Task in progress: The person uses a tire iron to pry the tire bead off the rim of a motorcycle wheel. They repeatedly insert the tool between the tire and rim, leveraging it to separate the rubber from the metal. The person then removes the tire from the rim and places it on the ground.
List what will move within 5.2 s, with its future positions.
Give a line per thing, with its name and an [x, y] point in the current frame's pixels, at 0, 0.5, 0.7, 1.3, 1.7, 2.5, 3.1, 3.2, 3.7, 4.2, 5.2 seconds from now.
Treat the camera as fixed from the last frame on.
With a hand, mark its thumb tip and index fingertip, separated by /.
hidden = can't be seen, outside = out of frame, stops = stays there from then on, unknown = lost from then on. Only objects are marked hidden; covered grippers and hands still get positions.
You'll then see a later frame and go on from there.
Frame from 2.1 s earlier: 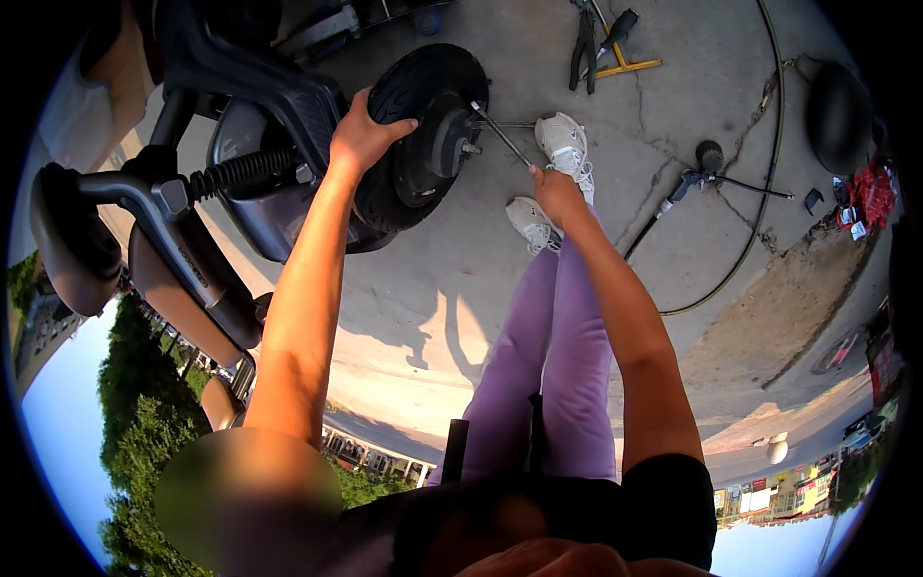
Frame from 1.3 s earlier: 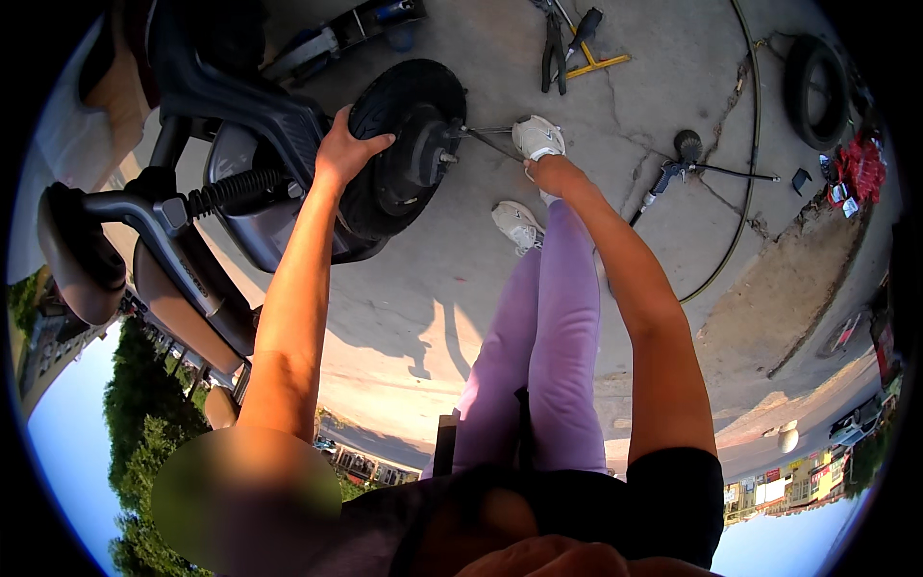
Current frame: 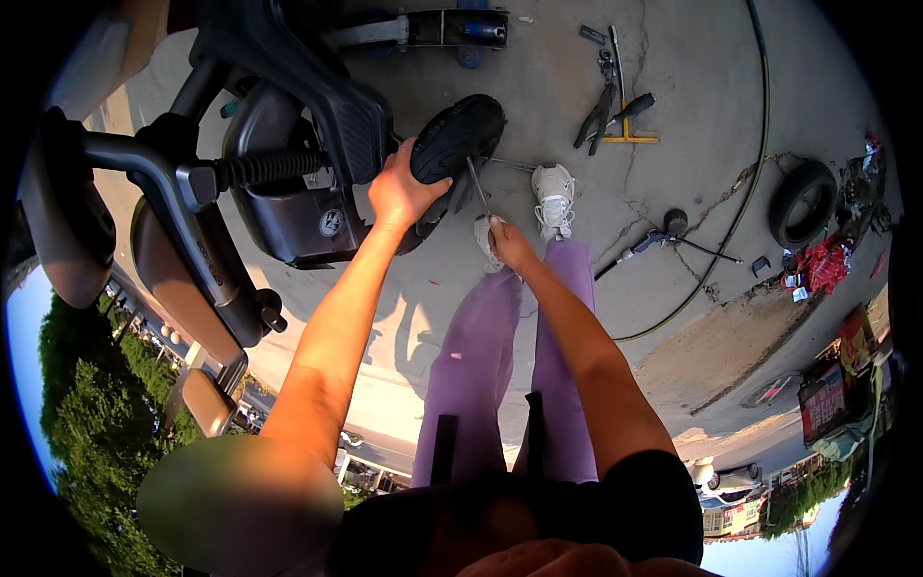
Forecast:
steel tire iron: [482, 196] [511, 203] [515, 200] [487, 221] [490, 226] [539, 151] [416, 322] [436, 297] [441, 255] [444, 254] [448, 208]
left hand: [445, 182]/[411, 138] [445, 197]/[410, 155] [443, 199]/[408, 158] [443, 201]/[408, 163] [441, 202]/[408, 163] [449, 193]/[417, 159] [448, 190]/[407, 146] [438, 208]/[399, 151] [409, 196]/[386, 164] [409, 190]/[385, 158] [410, 196]/[380, 163]
right hand: [494, 216]/[492, 243] [528, 220]/[536, 237] [535, 216]/[547, 234] [490, 236]/[491, 249] [497, 239]/[499, 251] [551, 145]/[602, 153] [420, 344]/[406, 358] [439, 328]/[435, 313] [454, 302]/[456, 268] [467, 303]/[460, 268] [453, 214]/[443, 242]

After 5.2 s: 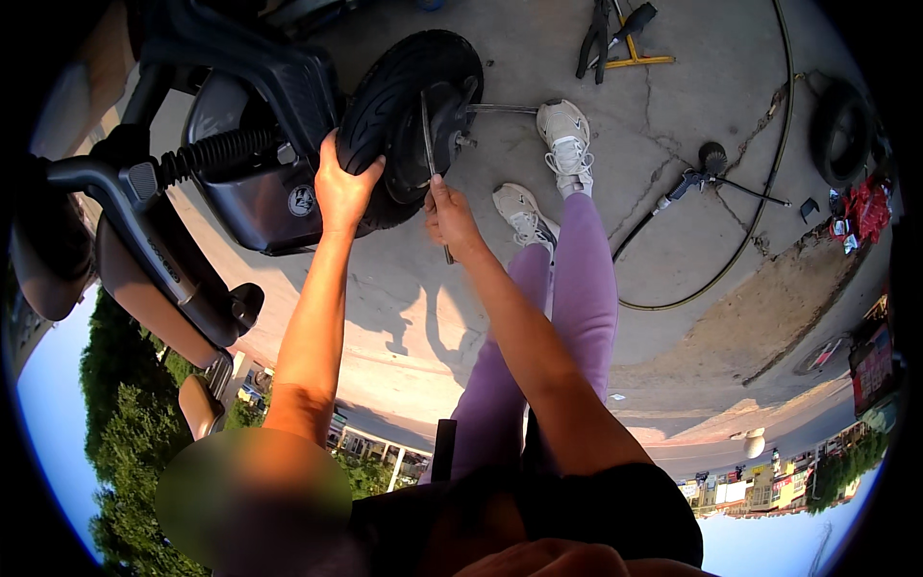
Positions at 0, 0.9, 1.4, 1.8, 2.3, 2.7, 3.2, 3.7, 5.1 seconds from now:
steel tire iron: [433, 166] [443, 168] [465, 165] [448, 176] [470, 167] [485, 170] [519, 142] [513, 60] [512, 85]
left hand: [378, 157]/[340, 127] [388, 164]/[352, 133] [393, 168]/[355, 137] [383, 182]/[344, 150] [397, 159]/[355, 132] [396, 165]/[360, 139] [402, 170]/[371, 148] [401, 166]/[372, 149] [393, 170]/[368, 136]
right hand: [438, 173]/[433, 207] [447, 179]/[444, 212] [472, 177]/[474, 210] [452, 191]/[451, 219] [477, 179]/[486, 211] [489, 189]/[501, 211] [540, 149]/[577, 177] [523, 46]/[585, 42] [500, 115]/[507, 113]

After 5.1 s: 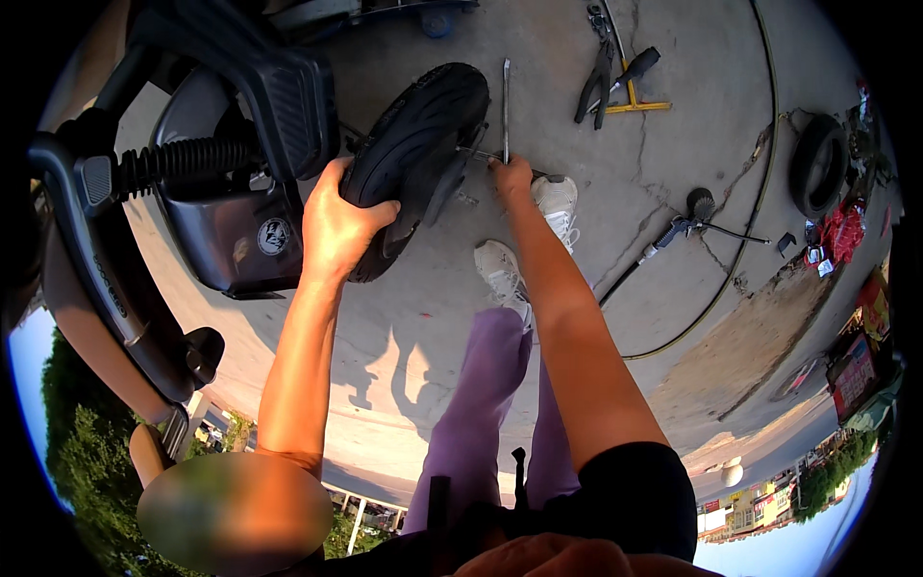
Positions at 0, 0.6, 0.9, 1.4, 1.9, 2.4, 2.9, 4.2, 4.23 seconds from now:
black scooter wheel with tire: [418, 156] [415, 165] [424, 151] [403, 167] [420, 141] [424, 142] [425, 143] [419, 133] [417, 132]
steel tire iron: [506, 127] [525, 104] [526, 105] [523, 104] [503, 204] [413, 212] [406, 199] [482, 229] [483, 228]
steel tire iron: [512, 164] [535, 140] [544, 148] [535, 140] [516, 130] stops
left hand: [389, 204]/[361, 161] [377, 258]/[343, 217] [404, 232]/[361, 203] [402, 248]/[343, 181] [398, 193]/[339, 139] [388, 181]/[348, 106] [391, 179]/[351, 109] [402, 209]/[357, 147] [401, 209]/[357, 147]
right hand: [492, 158]/[497, 156] [513, 131]/[520, 135] [519, 132]/[529, 137] [516, 132]/[529, 136] [519, 251]/[512, 268] [421, 239]/[415, 270] [408, 219]/[398, 246] [497, 243]/[507, 258] [499, 242]/[510, 258]

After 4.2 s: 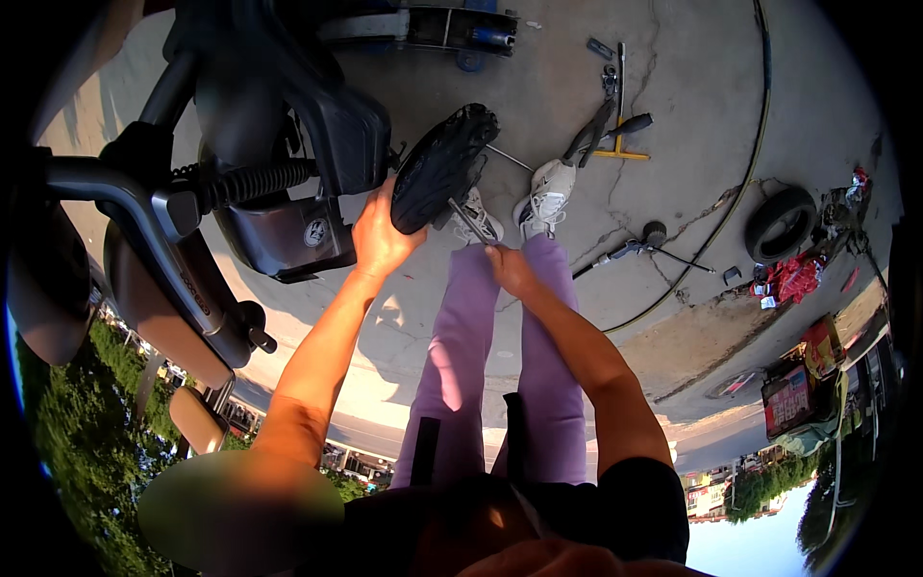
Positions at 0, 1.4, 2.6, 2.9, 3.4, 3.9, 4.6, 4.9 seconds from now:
steel tire iron: [475, 229] [425, 217] [453, 258] [438, 234] [444, 236] [451, 245] [484, 241] [477, 224]
left hand: [423, 224]/[395, 173] [423, 201]/[396, 164] [409, 196]/[367, 169] [406, 192]/[365, 165] [406, 193]/[370, 166] [411, 190]/[374, 165] [407, 194]/[377, 175] [411, 197]/[379, 178]
right hand: [486, 245]/[491, 253] [554, 181]/[562, 191] [441, 235]/[426, 253] [421, 227]/[403, 247] [431, 223]/[414, 245] [445, 220]/[430, 247] [500, 227]/[502, 257] [515, 226]/[522, 257]

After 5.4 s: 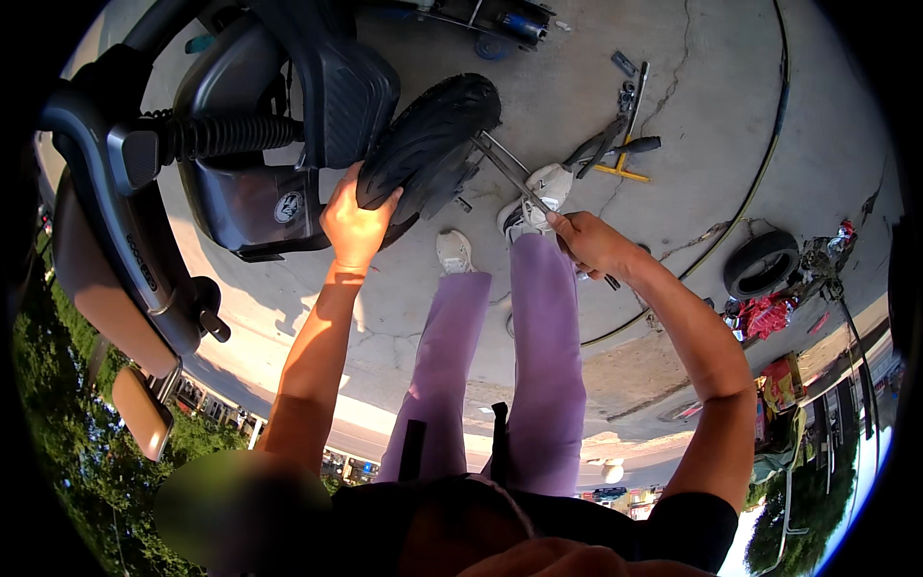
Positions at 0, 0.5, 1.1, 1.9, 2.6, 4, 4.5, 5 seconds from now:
black scooter wheel with tire: [430, 147] [430, 150] [427, 160] [420, 176] [429, 171] [421, 164] [424, 168] [425, 174]
steel tire iron: [537, 202] [526, 66] [587, 232] [632, 250] stops
steel tire iron: [509, 156] [509, 156] [509, 156] [532, 172] [562, 192] [546, 149] [602, 162] [608, 170]
left hand: [397, 187]/[366, 162] [399, 193]/[368, 166] [399, 188]/[362, 160] [379, 211]/[351, 176] [376, 228]/[355, 200] [379, 231]/[345, 190] [375, 225]/[349, 193] [385, 222]/[361, 192]
right hand: [550, 210]/[574, 248] [560, 52]/[583, 33] [594, 248]/[598, 259] [523, 171]/[532, 169] [562, 191]/[566, 186] [548, 153]/[555, 151] [549, 155]/[556, 153] [602, 179]/[608, 183]

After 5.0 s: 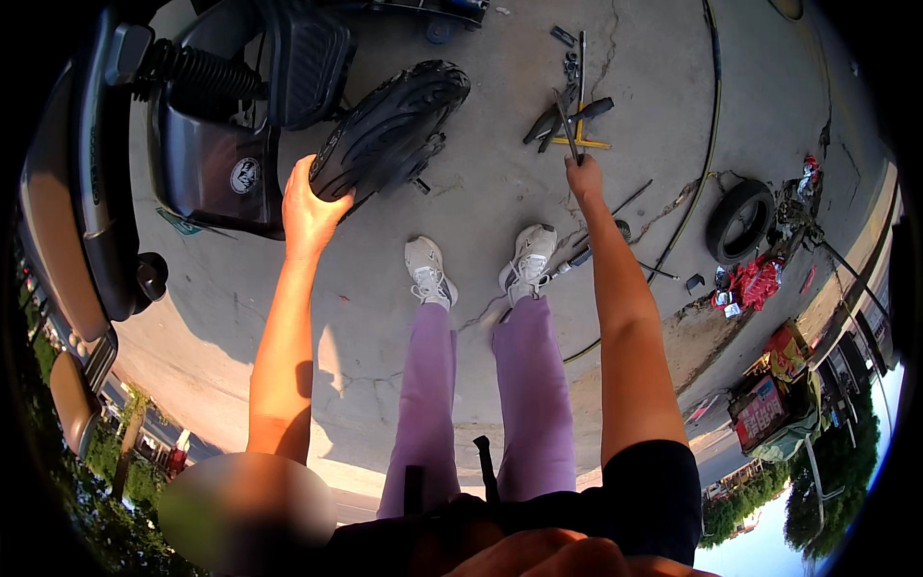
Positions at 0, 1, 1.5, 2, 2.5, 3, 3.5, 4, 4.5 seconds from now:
black scooter wheel with tire: [391, 133] [383, 156] [389, 159] [387, 148] [388, 127] stops
steel tire iron: [573, 144] [575, 65] stops
left hand: [350, 187]/[325, 156] [294, 200]/[325, 202] [292, 200]/[312, 190] [294, 192]/[309, 182] [315, 168]/[328, 156] [315, 168]/[328, 158] [348, 186]/[353, 176] [359, 184]/[350, 182] [349, 178]/[354, 170]
right hand: [568, 155]/[575, 162] [437, 91]/[442, 96] [458, 76]/[449, 97] [458, 59]/[446, 69] [454, 55]/[444, 39] [445, 59]/[441, 47] [435, 90]/[444, 92] [449, 89]/[458, 85] [436, 83]/[445, 88]

